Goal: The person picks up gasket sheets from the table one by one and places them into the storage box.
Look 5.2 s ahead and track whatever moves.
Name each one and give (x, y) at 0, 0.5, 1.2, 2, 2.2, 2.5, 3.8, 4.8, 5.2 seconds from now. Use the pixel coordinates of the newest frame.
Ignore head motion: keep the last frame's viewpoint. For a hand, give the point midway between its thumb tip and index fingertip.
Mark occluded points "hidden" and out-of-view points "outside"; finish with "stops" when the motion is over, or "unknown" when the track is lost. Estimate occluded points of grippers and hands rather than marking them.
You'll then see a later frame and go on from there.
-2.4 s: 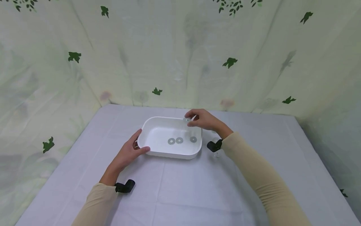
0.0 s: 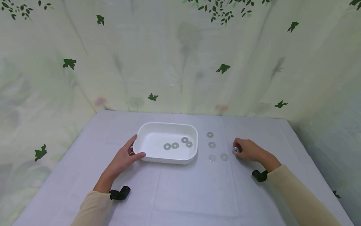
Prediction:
round silver gasket: (235, 151) (235, 150) (215, 122) (174, 123) (167, 125) (159, 127) (161, 143) stops
right hand: (229, 152) (229, 150) (209, 123) (168, 124) (160, 127) (153, 128) (170, 124) (205, 133) (204, 135)

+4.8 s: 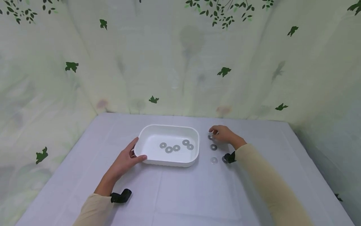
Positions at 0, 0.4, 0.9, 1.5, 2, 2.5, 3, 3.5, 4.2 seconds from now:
round silver gasket: (211, 137) (212, 137) (212, 136) (210, 124) (187, 125) (166, 131) (157, 139) (156, 142) (156, 142)
right hand: (206, 135) (205, 137) (207, 137) (204, 125) (181, 126) (161, 132) (152, 140) (151, 143) (150, 143)

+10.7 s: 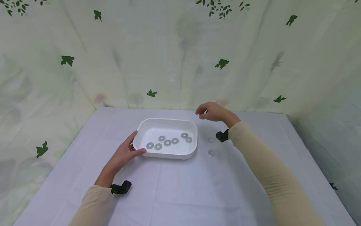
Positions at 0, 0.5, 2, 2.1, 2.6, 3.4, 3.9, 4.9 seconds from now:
round silver gasket: (212, 140) (212, 140) (212, 138) (212, 137) (203, 116) (163, 119) (151, 127) (153, 138)
right hand: (193, 117) (203, 127) (206, 139) (206, 138) (195, 117) (157, 121) (145, 128) (171, 127)

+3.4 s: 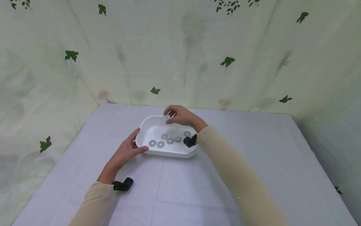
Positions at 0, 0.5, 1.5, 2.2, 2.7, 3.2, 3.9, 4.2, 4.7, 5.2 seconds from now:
round silver gasket: (166, 117) (154, 125) (156, 136) stops
round silver gasket: (215, 152) (215, 152) (215, 152) (215, 152) (215, 150) (216, 150) (214, 149) (216, 137) (215, 118) (203, 113)
right hand: (160, 119) (148, 126) (174, 126) (212, 150) (208, 151) (210, 151) (209, 150) (211, 138) (210, 119) (198, 114)

